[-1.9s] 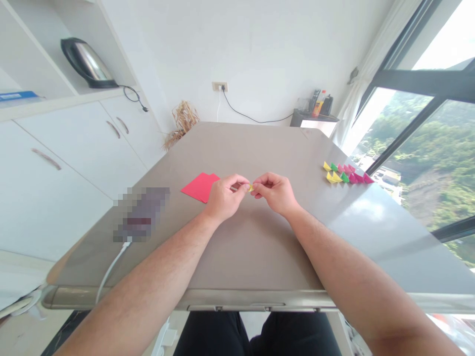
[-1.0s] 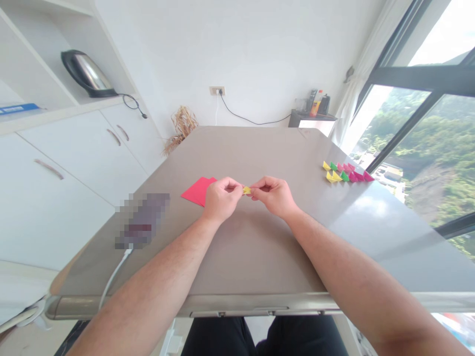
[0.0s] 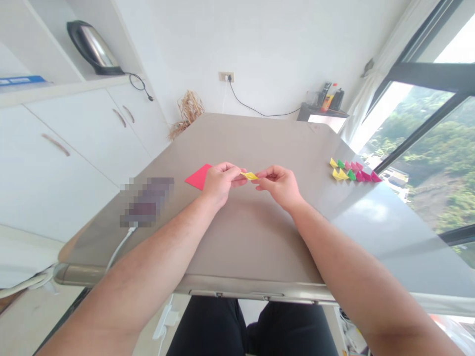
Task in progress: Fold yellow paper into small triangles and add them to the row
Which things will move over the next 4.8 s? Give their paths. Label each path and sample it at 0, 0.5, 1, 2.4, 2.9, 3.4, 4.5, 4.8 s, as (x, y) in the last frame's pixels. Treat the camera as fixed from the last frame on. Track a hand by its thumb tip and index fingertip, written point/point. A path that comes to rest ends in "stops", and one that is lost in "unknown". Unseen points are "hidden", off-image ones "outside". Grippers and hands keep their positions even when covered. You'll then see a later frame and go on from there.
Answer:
left hand: (242, 173)/(240, 175) (248, 173)/(246, 173) (255, 178)/(253, 175) (253, 179)/(249, 184) (252, 175)/(250, 180) (252, 169)/(253, 173) (258, 182)/(259, 174) (256, 175)/(256, 177)

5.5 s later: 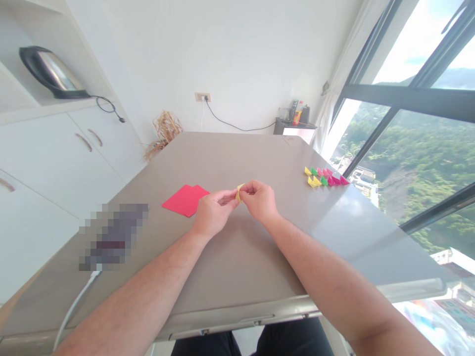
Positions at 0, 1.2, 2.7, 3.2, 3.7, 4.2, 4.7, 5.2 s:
yellow folded origami paper: (239, 193) hidden (250, 174) (354, 189) (351, 188) (352, 189) (353, 188) (352, 192)
left hand: (241, 200)/(240, 191) (237, 196)/(238, 198) (231, 194)/(231, 193) (237, 197)/(236, 199) stops
right hand: (243, 195)/(241, 194) (239, 199)/(237, 195) (262, 179)/(256, 183) (364, 196)/(359, 195) (360, 194)/(355, 192) (361, 195)/(355, 193) (358, 194)/(356, 191) (270, 194)/(272, 198)

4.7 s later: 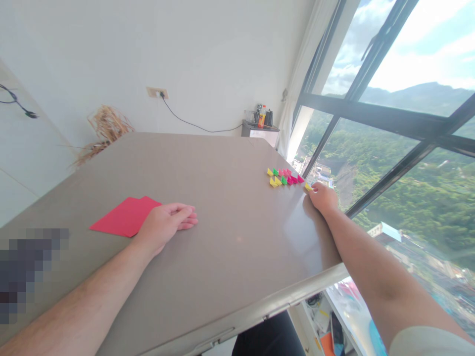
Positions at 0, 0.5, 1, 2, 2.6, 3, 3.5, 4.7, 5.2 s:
red square paper sheet: (131, 217) (131, 217) (131, 217) (180, 186) (190, 213) (184, 202) (192, 200) (193, 206) (193, 206)
left hand: (194, 208)/(194, 211) (195, 212)/(196, 214) (200, 237)/(200, 244) (168, 198)/(175, 200) (188, 207)/(189, 206) (180, 206)/(181, 202) (174, 199)/(180, 191) (185, 202)/(180, 201) (184, 202)/(181, 201)
right hand: (313, 191)/(311, 189) (232, 201)/(234, 204) (161, 211)/(153, 202) (195, 180)/(201, 186) (203, 210)/(210, 213) (208, 209)/(206, 188) (202, 208)/(205, 208) (206, 201)/(212, 206) (206, 201)/(213, 206)

